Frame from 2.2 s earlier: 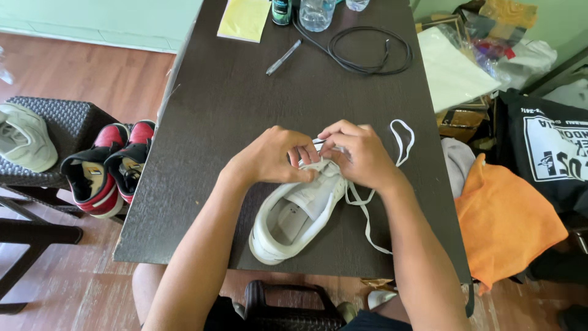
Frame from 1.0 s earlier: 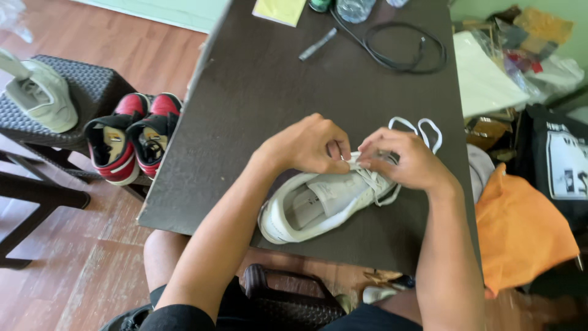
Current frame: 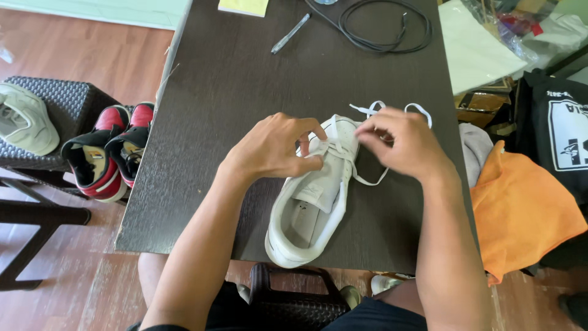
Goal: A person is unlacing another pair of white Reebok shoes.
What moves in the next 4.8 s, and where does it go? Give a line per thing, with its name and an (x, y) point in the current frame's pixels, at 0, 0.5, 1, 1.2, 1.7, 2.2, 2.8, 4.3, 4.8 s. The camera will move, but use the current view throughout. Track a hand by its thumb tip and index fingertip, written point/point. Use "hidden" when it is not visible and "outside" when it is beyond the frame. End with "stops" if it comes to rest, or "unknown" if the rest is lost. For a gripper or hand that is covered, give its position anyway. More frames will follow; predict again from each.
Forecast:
white Reebok sneaker: (314, 191) (310, 195) (315, 197) (313, 195) (315, 193) (319, 198) (319, 197) (304, 200) (304, 204)
white shoelace: (367, 147) (361, 147) (355, 174) (352, 174) (358, 181) (399, 135) (399, 122) (241, 110) (268, 136)
left hand: (324, 163)/(323, 139) (328, 153)/(335, 145) (328, 158)/(329, 147) (325, 146)/(321, 145) (323, 136)/(324, 131) (341, 169)/(346, 142) (333, 144)/(336, 151) (169, 93)/(165, 85) (250, 87)/(218, 52)
right hand: (357, 137)/(359, 135) (338, 181)/(345, 171) (357, 152)/(351, 150) (356, 152)/(347, 147) (342, 140)/(343, 147) (509, 78)/(511, 108) (458, 92)/(482, 71) (329, 163)/(331, 171) (350, 146)/(341, 135)

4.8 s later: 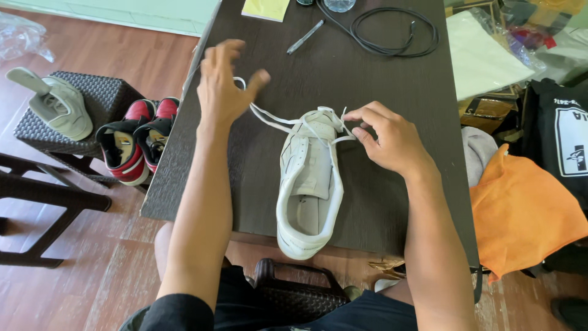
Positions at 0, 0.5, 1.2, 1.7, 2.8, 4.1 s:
white Reebok sneaker: (310, 182) (310, 180) (309, 183) (311, 177) (314, 173) (299, 157)
white shoelace: (280, 121) (248, 102) (329, 142) (390, 132) (336, 133) (366, 140)
left hand: (267, 77)/(241, 45) (305, 140)/(308, 133) (315, 147)/(336, 117) (311, 144)/(334, 99) (309, 192)/(300, 162) (298, 116)/(284, 77)
right hand: (354, 130)/(346, 121) (334, 144)/(341, 147) (346, 144)/(350, 151) (502, 112)/(499, 109) (338, 140)/(342, 133) (320, 166)/(318, 170)

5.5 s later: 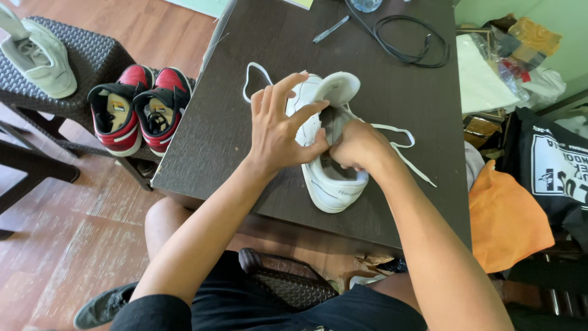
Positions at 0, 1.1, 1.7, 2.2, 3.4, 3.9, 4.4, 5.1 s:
white Reebok sneaker: (326, 143) (336, 144) (362, 156) (374, 167) stops
white shoelace: (390, 138) (366, 129) (430, 83) (461, 17) (487, 60) (424, 66) (381, 70) (353, 150)
left hand: (322, 129)/(324, 106) (321, 134)/(322, 106) (358, 126)/(358, 102) (488, 33)/(437, 59) (484, 52)/outside (441, 115)/(406, 32) (325, 99)/(348, 112) (382, 138)/(359, 125)
right hand: (338, 151)/(343, 164) (372, 142)/(375, 119) (445, 94)/(446, 93) outside unknown

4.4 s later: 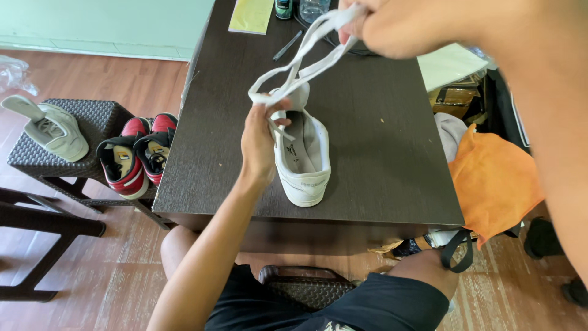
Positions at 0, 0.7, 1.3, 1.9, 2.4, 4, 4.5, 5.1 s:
white Reebok sneaker: (300, 147) (300, 147) (300, 147) (276, 143) (221, 124) (18, 136) (25, 140) (25, 140)
white shoelace: (299, 69) (308, 142) (303, 149) (297, 150) (245, 136) (18, 142) (26, 140) (26, 140)
left hand: (262, 104)/(288, 110) (316, 123)/(309, 120) (293, 150)/(291, 151) (319, 182)/(298, 172) (264, 187)/(242, 172) (49, 163)/(25, 158) (83, 177)/(39, 173) (159, 294)/(165, 290)
right hand: (371, 36)/(351, 45) (321, 140)/(322, 143) (343, 165)/(315, 138) (333, 172)/(305, 158) (353, 157)/(338, 145) unknown

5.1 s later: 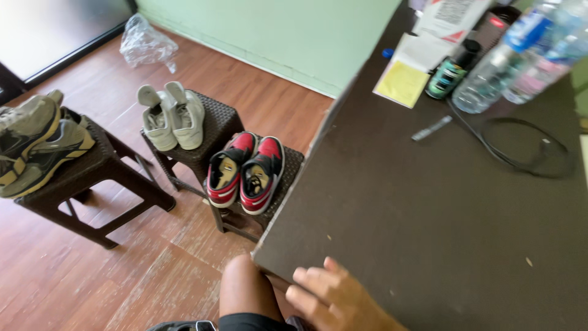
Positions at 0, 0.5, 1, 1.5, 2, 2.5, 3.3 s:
left hand: (202, 304)/(205, 297) (293, 241)/(293, 206) (184, 250)/(190, 250) (185, 308)/(213, 325) (168, 295)/(137, 270) (251, 261)/(321, 233) outside
right hand: (306, 302)/(293, 290) (539, 206)/(544, 210) (534, 209)/(543, 222) (443, 227)/(475, 218) (206, 270)/(207, 212) outside (506, 316)/(441, 284)

